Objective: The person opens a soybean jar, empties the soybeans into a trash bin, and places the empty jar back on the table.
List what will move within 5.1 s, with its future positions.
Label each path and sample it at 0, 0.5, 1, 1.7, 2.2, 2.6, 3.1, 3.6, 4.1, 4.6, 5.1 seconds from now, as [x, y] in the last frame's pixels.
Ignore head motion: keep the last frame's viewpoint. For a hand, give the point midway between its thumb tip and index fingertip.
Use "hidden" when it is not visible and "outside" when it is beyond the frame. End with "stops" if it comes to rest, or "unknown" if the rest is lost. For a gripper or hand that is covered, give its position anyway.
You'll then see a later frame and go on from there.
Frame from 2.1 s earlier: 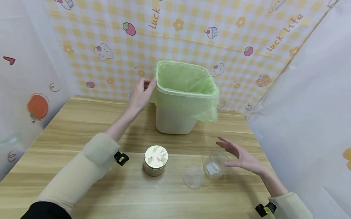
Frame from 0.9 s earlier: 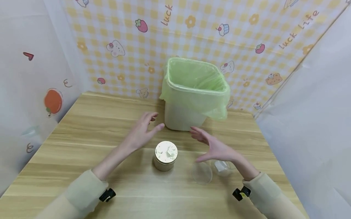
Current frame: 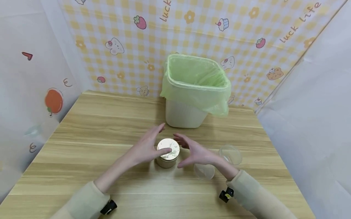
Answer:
clear plastic soybean jar: [167, 161] [168, 158] [169, 158] [169, 156] [170, 151] [170, 147] [172, 147] [172, 156] [175, 149] [176, 146] [173, 156]
round gold jar lid: [168, 148] [169, 149] [169, 149] [168, 147] [169, 142] [170, 137] [172, 136] [173, 143] [174, 138] [175, 136] [173, 142]
left hand: [166, 137] [168, 148] [169, 151] [168, 149] [169, 143] [169, 139] [169, 135] [174, 143] [175, 140] [175, 136] [173, 140]
right hand: [174, 150] [167, 154] [165, 155] [166, 152] [167, 147] [169, 144] [169, 145] [170, 151] [170, 145] [172, 142] [170, 150]

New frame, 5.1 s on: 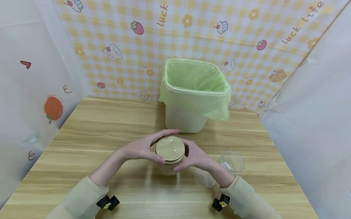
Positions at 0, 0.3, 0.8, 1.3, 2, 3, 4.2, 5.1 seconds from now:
clear plastic soybean jar: [171, 163] [171, 161] [174, 152] [175, 153] [171, 166] [174, 153] [172, 165] [176, 152]
round gold jar lid: [170, 148] [171, 147] [173, 141] [174, 141] [172, 152] [173, 142] [171, 151] [172, 142]
right hand: [168, 157] [169, 155] [170, 148] [171, 149] [170, 159] [170, 149] [169, 158] [172, 149]

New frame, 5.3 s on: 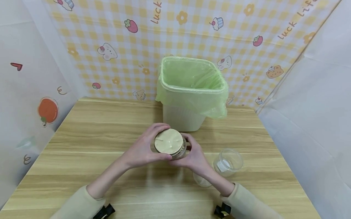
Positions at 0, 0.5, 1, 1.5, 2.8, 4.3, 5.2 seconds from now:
clear plastic soybean jar: [177, 151] [186, 145] [202, 141] [214, 139] [239, 123] [252, 95] [246, 76]
round gold jar lid: [168, 141] [164, 141] [163, 146] [166, 153] [167, 164] [165, 167] [165, 167]
left hand: [169, 143] [165, 142] [164, 147] [165, 154] [166, 166] [158, 123] [156, 83]
right hand: [171, 149] [182, 147] [199, 143] [211, 140] [236, 122] [249, 92] [243, 73]

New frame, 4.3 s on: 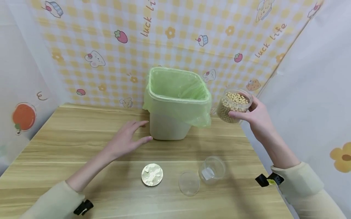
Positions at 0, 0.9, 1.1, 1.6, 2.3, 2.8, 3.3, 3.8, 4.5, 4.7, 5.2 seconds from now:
clear plastic soybean jar: [234, 105] [229, 88] [228, 85] [221, 77] [209, 70] [200, 70] [193, 72] [190, 72] stops
left hand: [147, 130] [145, 91] [146, 89] [150, 89] stops
right hand: [231, 102] [225, 85] [224, 81] [217, 73] [206, 67] [196, 68] [189, 71] [187, 72] [186, 74] stops

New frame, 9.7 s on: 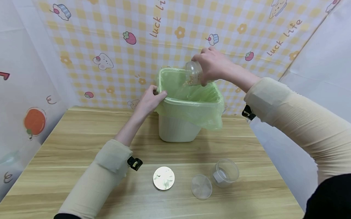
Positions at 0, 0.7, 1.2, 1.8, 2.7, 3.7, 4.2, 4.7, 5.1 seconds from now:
clear plastic soybean jar: [197, 72] [197, 72] [197, 71] [197, 70] hidden [213, 68] [226, 76] [227, 97] [218, 119]
right hand: [198, 72] [198, 72] [198, 71] [197, 62] [197, 64] [215, 64] [224, 76] [223, 100] [216, 121]

